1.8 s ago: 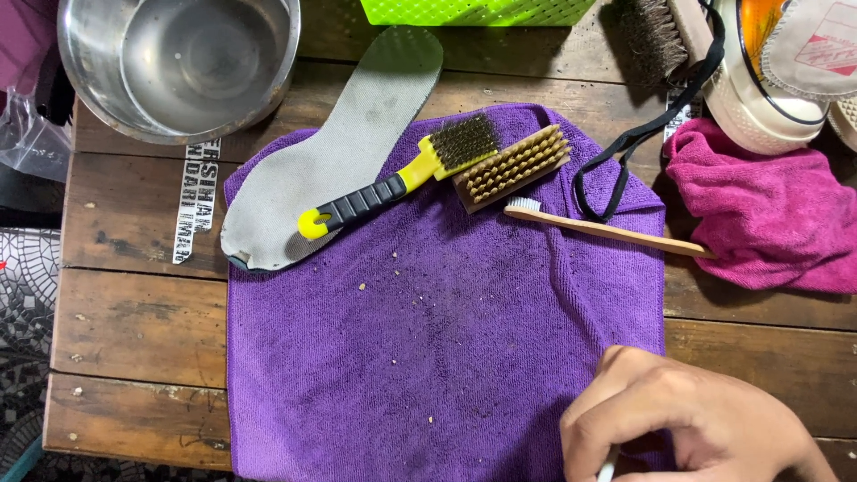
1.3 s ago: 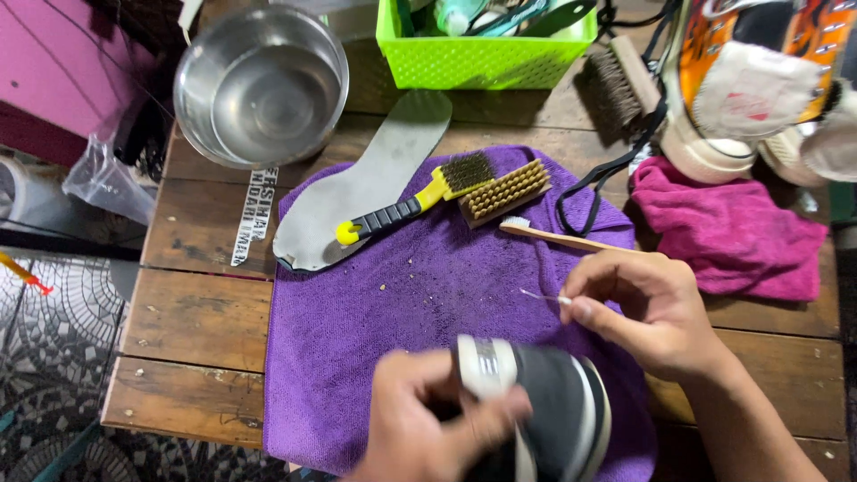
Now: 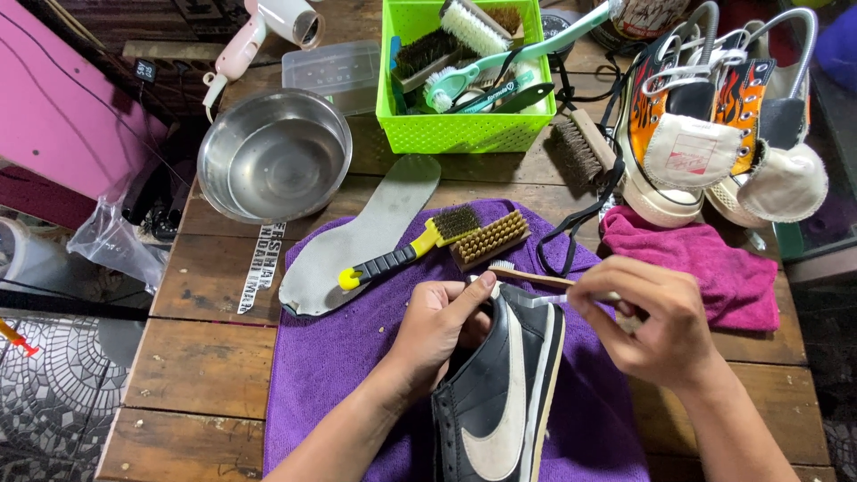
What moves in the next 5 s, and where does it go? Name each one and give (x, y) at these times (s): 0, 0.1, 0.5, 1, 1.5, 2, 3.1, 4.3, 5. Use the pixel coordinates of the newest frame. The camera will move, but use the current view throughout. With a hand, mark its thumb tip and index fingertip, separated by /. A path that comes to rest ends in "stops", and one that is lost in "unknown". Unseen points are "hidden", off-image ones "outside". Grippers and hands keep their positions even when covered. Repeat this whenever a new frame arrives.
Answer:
black sneaker with white swoosh: (498, 399) (500, 400) (495, 398) (497, 416) (462, 325) (457, 321) (475, 320) (405, 255) (414, 247)
thin metal pick tool with white handle: (578, 299) (582, 301) (571, 308) (573, 276) (590, 294) (520, 419) (580, 296) (557, 317) (492, 359)
left hand: (493, 274)/(495, 317) (495, 274)/(497, 315) (496, 277)/(487, 307) (517, 370)/(496, 384) (473, 286)/(446, 283) (470, 297)/(450, 290) (486, 375)/(460, 317) (467, 243)/(397, 232) (468, 238)/(416, 203)
right hand: (572, 297)/(575, 301) (574, 304)/(578, 310) (568, 301)/(572, 306) (576, 272)/(579, 280) (578, 292)/(578, 292) (517, 416)/(531, 418) (577, 292)/(585, 293) (538, 315)/(532, 308) (490, 357)/(488, 359)

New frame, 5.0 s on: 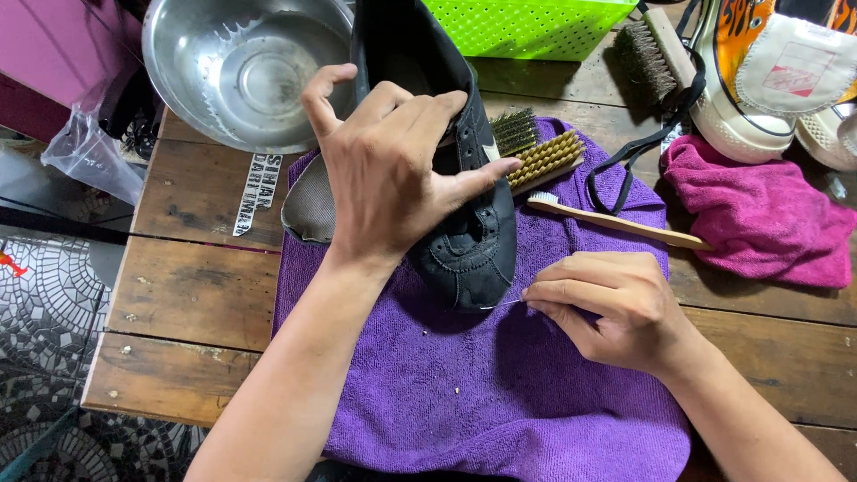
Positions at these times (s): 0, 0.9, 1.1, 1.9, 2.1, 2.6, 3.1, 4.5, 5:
left hand: (522, 154)/(460, 105) (515, 148)/(484, 119) (519, 150)/(492, 125) (519, 152)/(496, 121) (520, 155)/(495, 122) (517, 154)/(492, 122) stops
right hand: (532, 298)/(527, 300) (536, 302)/(535, 307) (530, 310)/(536, 310) (523, 310)/(529, 311) (524, 304)/(531, 307) (524, 304)/(534, 305) (517, 307)/(531, 311) (516, 297)/(525, 301) (514, 300)/(523, 304)

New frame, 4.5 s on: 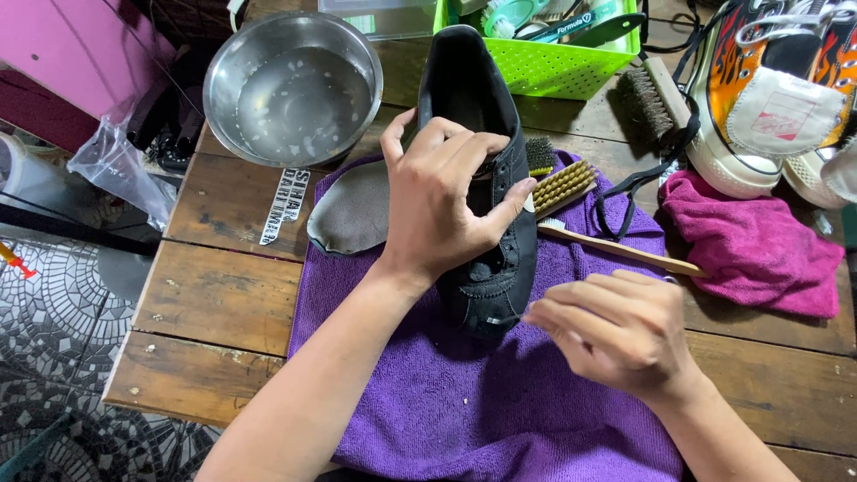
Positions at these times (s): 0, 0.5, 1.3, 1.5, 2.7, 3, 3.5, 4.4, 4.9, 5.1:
thin metal pick tool with white handle: (529, 316) (527, 315) (525, 315) (522, 318) (531, 320) (536, 337) (525, 354) (547, 316) stops
right hand: (526, 310)/(535, 314) (524, 312)/(533, 317) (521, 311)/(539, 317) (518, 311)/(537, 317) (527, 311)/(542, 316) (518, 337)/(512, 299) (506, 365)/(489, 295) (540, 315)/(562, 319) (538, 310)/(552, 317) (538, 311)/(549, 319)

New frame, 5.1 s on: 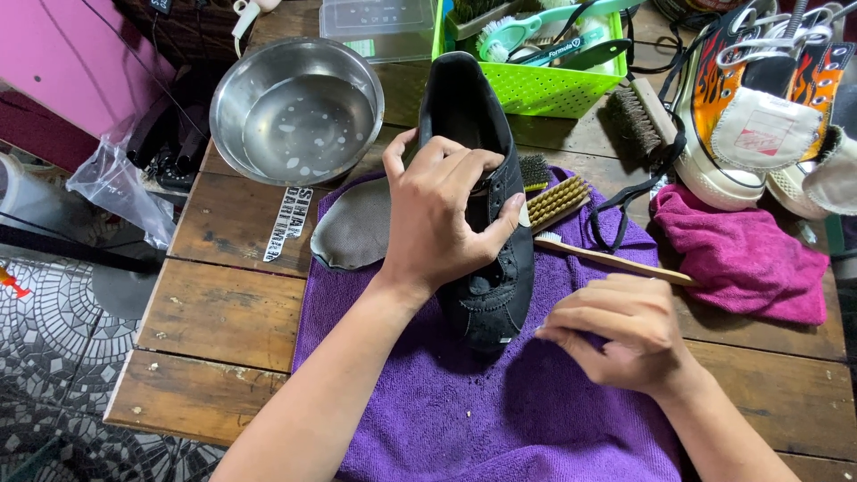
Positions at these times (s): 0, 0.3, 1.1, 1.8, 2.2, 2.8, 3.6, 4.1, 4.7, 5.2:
thin metal pick tool with white handle: (542, 331) (545, 326) (544, 331) (539, 335) (545, 321) (533, 335) (522, 341) (521, 342) (524, 343) (532, 335)
right hand: (536, 324)/(547, 332) (535, 325)/(548, 331) (536, 325)/(550, 329) (533, 324)/(544, 328) (532, 322)/(544, 324) (525, 333)/(538, 337) (520, 348)/(522, 347) (518, 344)/(527, 348) (520, 343)/(530, 347) (525, 329)/(539, 332)

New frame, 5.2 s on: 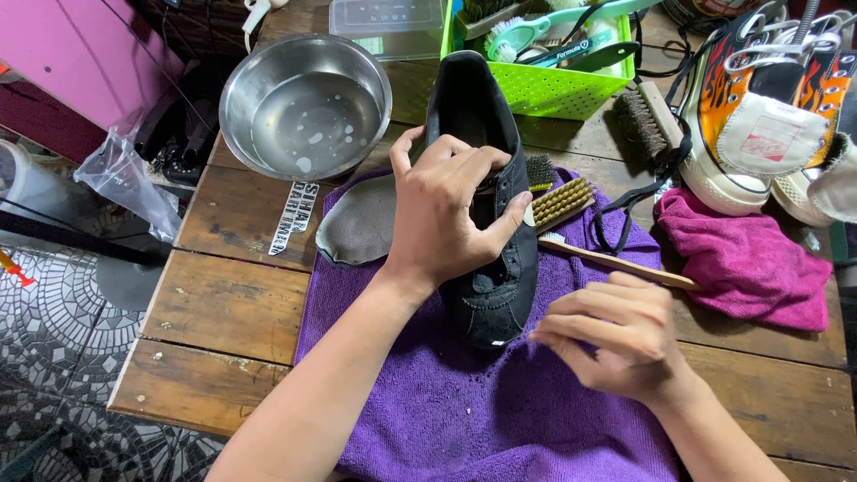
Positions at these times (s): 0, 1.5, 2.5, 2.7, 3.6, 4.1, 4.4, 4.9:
thin metal pick tool with white handle: (534, 335) (539, 313) (541, 313) (540, 313) (543, 305) (538, 326) (542, 321) (545, 319)
right hand: (527, 329)/(541, 332) (533, 311)/(539, 318) (536, 311)/(545, 318) (536, 308)/(545, 317) (538, 304)/(544, 311) (537, 317)/(542, 325) (540, 311)/(547, 320) (542, 311)/(551, 318)

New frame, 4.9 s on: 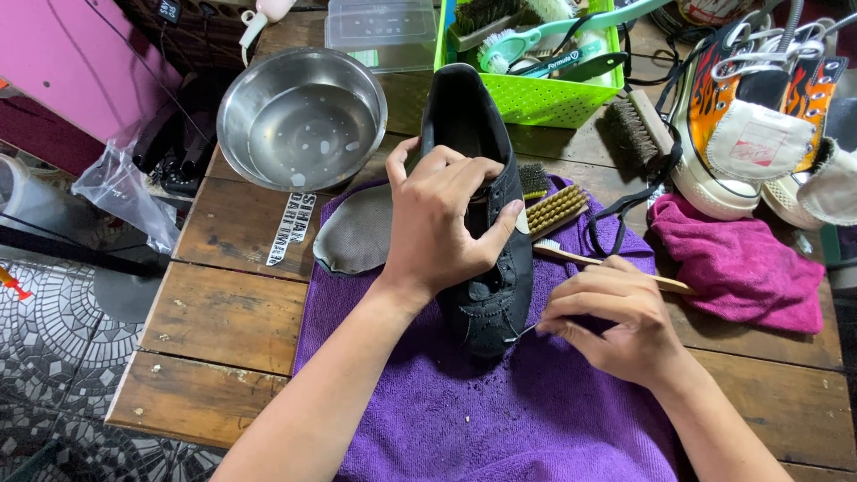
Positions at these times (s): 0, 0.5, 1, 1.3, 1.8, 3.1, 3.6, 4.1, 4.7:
black sneaker with white swoosh: (481, 210) (480, 211) (487, 218) (486, 219) (506, 218) (488, 230) (492, 235) (483, 230) (482, 228)
thin metal pick tool with white handle: (540, 325) (541, 325) (539, 326) (544, 318) (559, 323) (561, 305) (570, 316) (577, 298) (544, 342)
left hand: (519, 204)/(499, 184) (518, 205)/(500, 183) (525, 214)/(510, 186) (526, 216)/(511, 185) (519, 231)/(504, 198) (514, 195)/(496, 192) (537, 247)/(512, 194) (516, 220)/(483, 226) (524, 212)/(492, 202)
right hand: (537, 318)/(546, 325) (537, 319)/(546, 324) (534, 322)/(543, 325) (538, 317)/(549, 318) (552, 321)/(561, 322) (559, 298)/(569, 302) (564, 310)/(577, 314) (573, 294)/(582, 298) (537, 336)/(550, 338)

